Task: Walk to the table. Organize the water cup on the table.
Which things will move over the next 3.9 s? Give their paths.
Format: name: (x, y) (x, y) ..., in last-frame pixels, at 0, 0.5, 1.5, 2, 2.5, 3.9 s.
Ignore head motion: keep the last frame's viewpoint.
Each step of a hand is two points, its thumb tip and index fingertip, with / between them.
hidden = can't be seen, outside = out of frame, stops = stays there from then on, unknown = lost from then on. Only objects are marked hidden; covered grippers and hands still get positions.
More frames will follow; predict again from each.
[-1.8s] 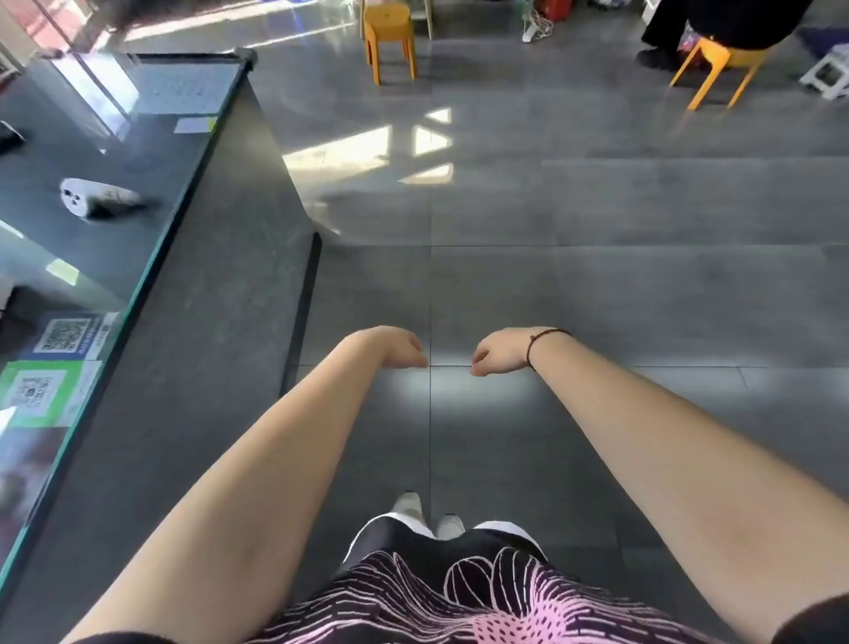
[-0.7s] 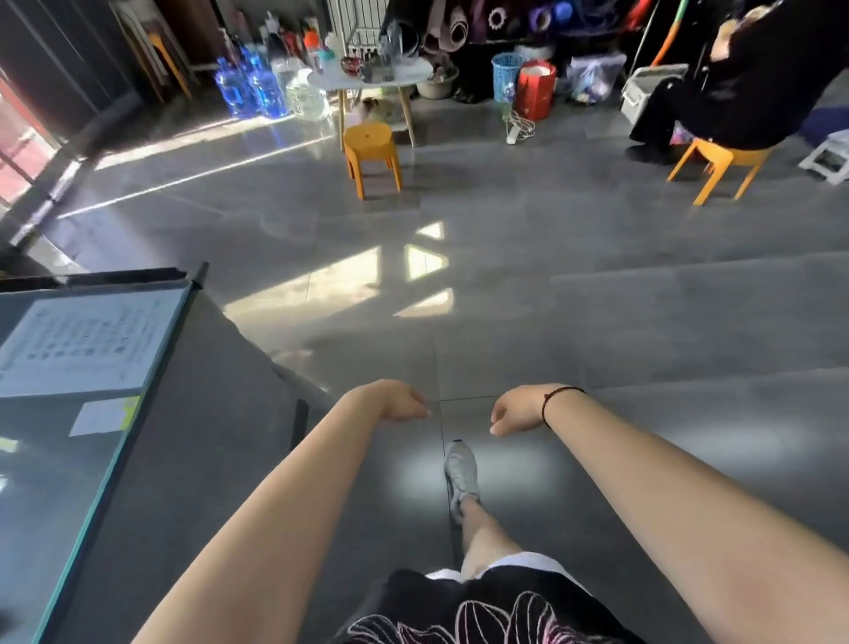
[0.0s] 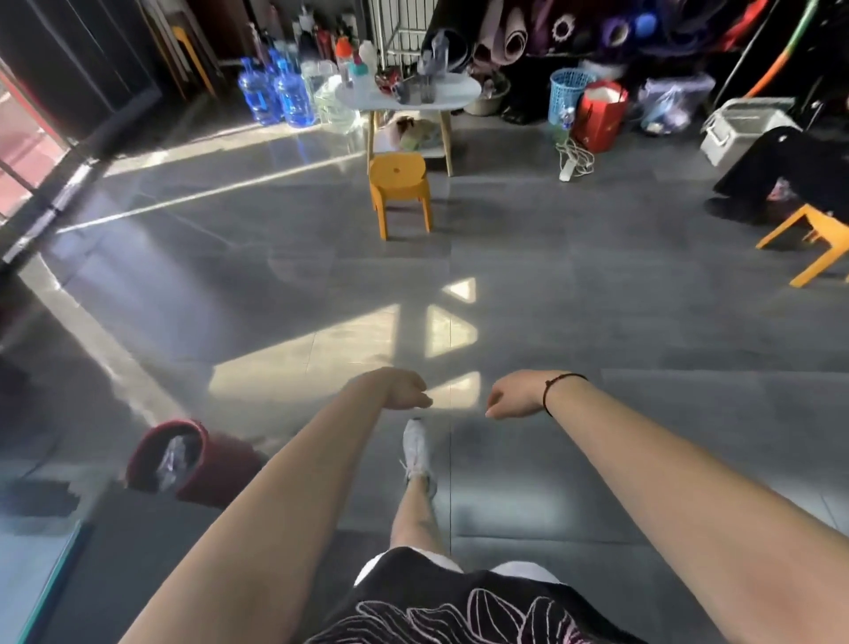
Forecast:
left hand: (431, 399)/(424, 382) (419, 192)/(412, 198) (417, 70)/(413, 79) (394, 42)/(391, 51) (407, 26)/(405, 36) (424, 50)/(428, 50)
right hand: (487, 412)/(492, 411) (474, 222)/(484, 234) (454, 77)/(460, 89) (423, 44)/(428, 56) (432, 28)/(437, 26) (422, 46)/(422, 54)

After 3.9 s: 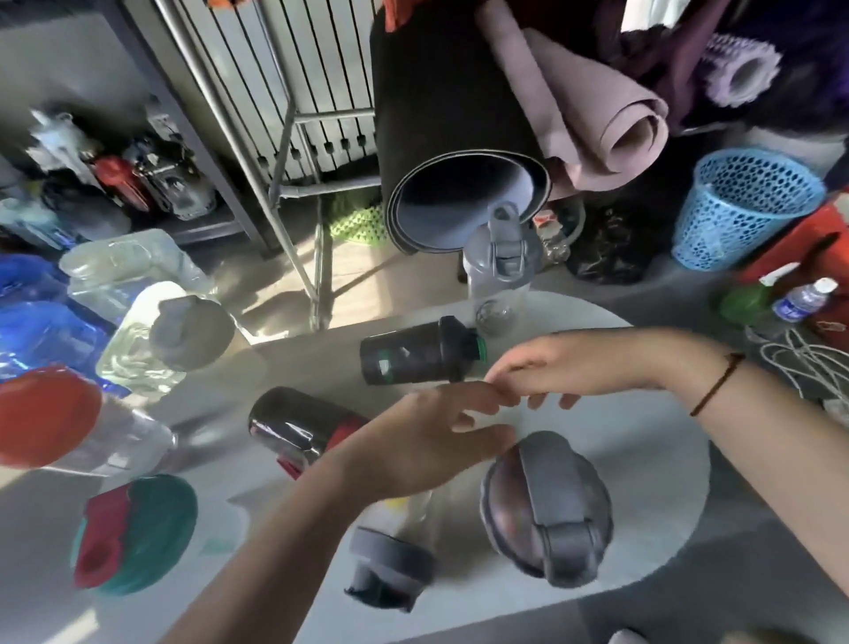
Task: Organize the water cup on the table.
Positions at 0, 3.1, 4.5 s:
clear shaker with pale grey lid and whisk ball: (500, 272) hidden (547, 283)
black shaker with green cap: (422, 353) (422, 353) (464, 307)

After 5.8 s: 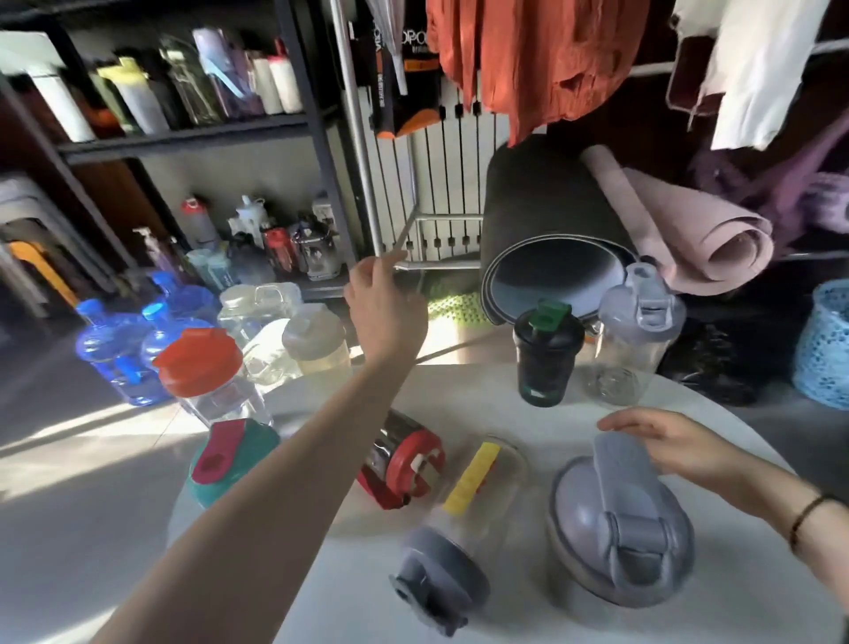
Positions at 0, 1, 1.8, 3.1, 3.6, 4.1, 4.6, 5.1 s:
translucent shaker with white lid: (320, 348) (328, 341) (479, 345) stops
dark bottle with red lid and strap: (398, 459) (398, 459) (398, 459) (398, 459) (395, 456) (382, 361) (394, 351) (410, 354)
left hand: (409, 301)/(402, 254) (352, 334)/(318, 309) (500, 347)/(453, 282) (468, 336)/(409, 265) (379, 466)/(417, 404) (399, 405)/(380, 350) (412, 375)/(395, 346) (428, 382)/(424, 356)
right hand: (610, 444)/(596, 432) (616, 535)/(605, 446) (621, 543)/(605, 448) (647, 545)/(632, 445) (647, 543)/(630, 442) (654, 547)/(630, 444) (652, 546)/(629, 442) (645, 547)/(627, 442)

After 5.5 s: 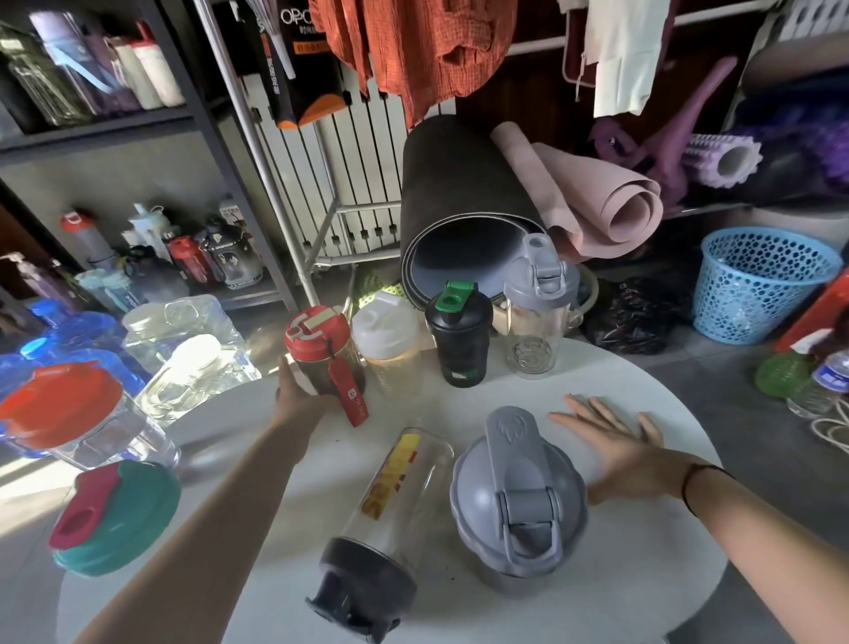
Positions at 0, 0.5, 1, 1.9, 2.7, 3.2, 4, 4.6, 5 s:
large smoky shaker with grey loop lid: (519, 502) (519, 502) (534, 446) (569, 364) (566, 363) (568, 359) stops
clear shaker with dark grey lid and yellow label: (385, 528) (385, 528) (385, 528) (385, 528) (465, 395) (480, 377) stops
shaker with teal lid and pink cap: (127, 524) (127, 524) (127, 524) (127, 524) (127, 524) (127, 524) (127, 524) (127, 524) (200, 497)
left hand: (346, 406)/(295, 353) outside/(474, 424) (578, 494)/(523, 361) (366, 464)/(440, 448) (492, 444)/(455, 375) (508, 404)/(452, 348) (389, 471)/(343, 380) (186, 545)/(160, 445) (225, 515)/(186, 419)
right hand: (576, 507)/(546, 410) (567, 508)/(551, 413) (597, 519)/(551, 412) (573, 429)/(581, 365) (568, 438)/(577, 373) (575, 429)/(572, 362) (575, 465)/(571, 391) (588, 468)/(573, 379) (594, 473)/(587, 374)

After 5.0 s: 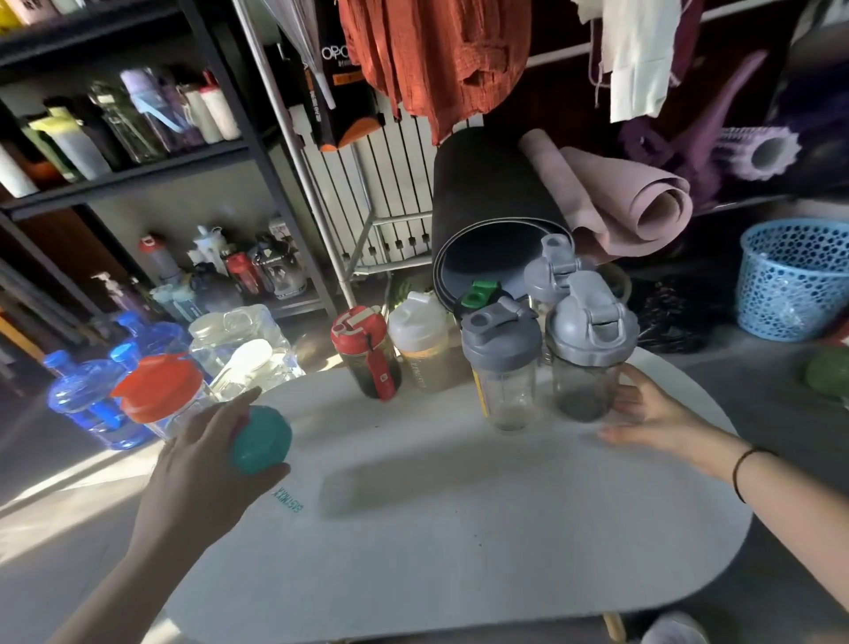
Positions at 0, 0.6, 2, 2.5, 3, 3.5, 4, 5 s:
shaker with teal lid and pink cap: (268, 458) (419, 391) (433, 387) stops
clear shaker with orange lid: (166, 396) (166, 396) (166, 396) (166, 396) (200, 413) (327, 388) (348, 393) (352, 389)
left hand: (286, 475)/(256, 395) (437, 402)/(398, 311) (204, 459)/(100, 468) (215, 421)/(128, 414) (232, 416)/(194, 406) (351, 407)/(313, 370) (371, 406)/(332, 370) (385, 441)/(355, 403)
right hand: (604, 445)/(606, 363) (588, 424)/(602, 368) (561, 456)/(616, 426) (559, 460)/(621, 408) (559, 459)/(623, 408) (556, 459)/(622, 407) (556, 459)/(623, 407) (586, 411)/(617, 357)

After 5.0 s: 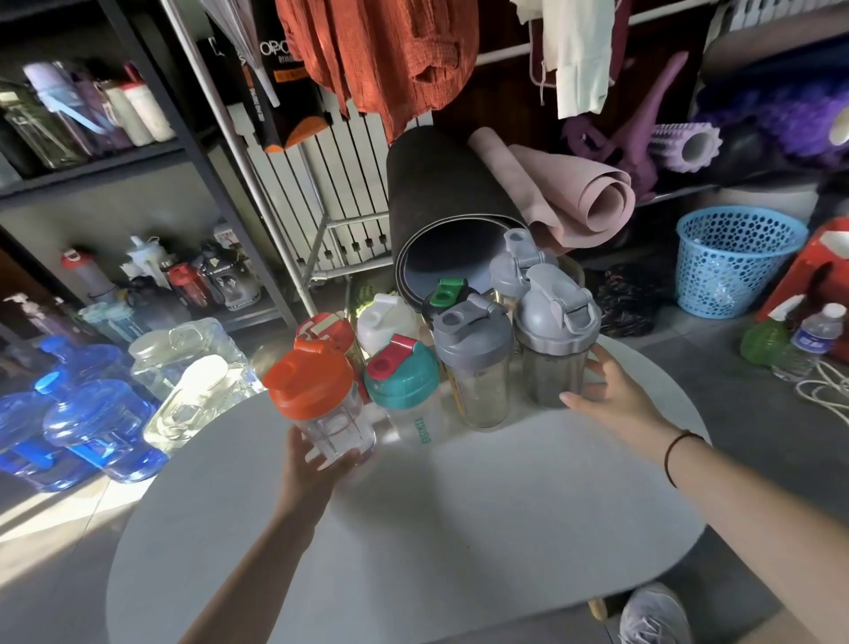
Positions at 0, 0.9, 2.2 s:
right hand: (559, 401)/(583, 345) (541, 394)/(569, 349) (558, 407)/(585, 340)

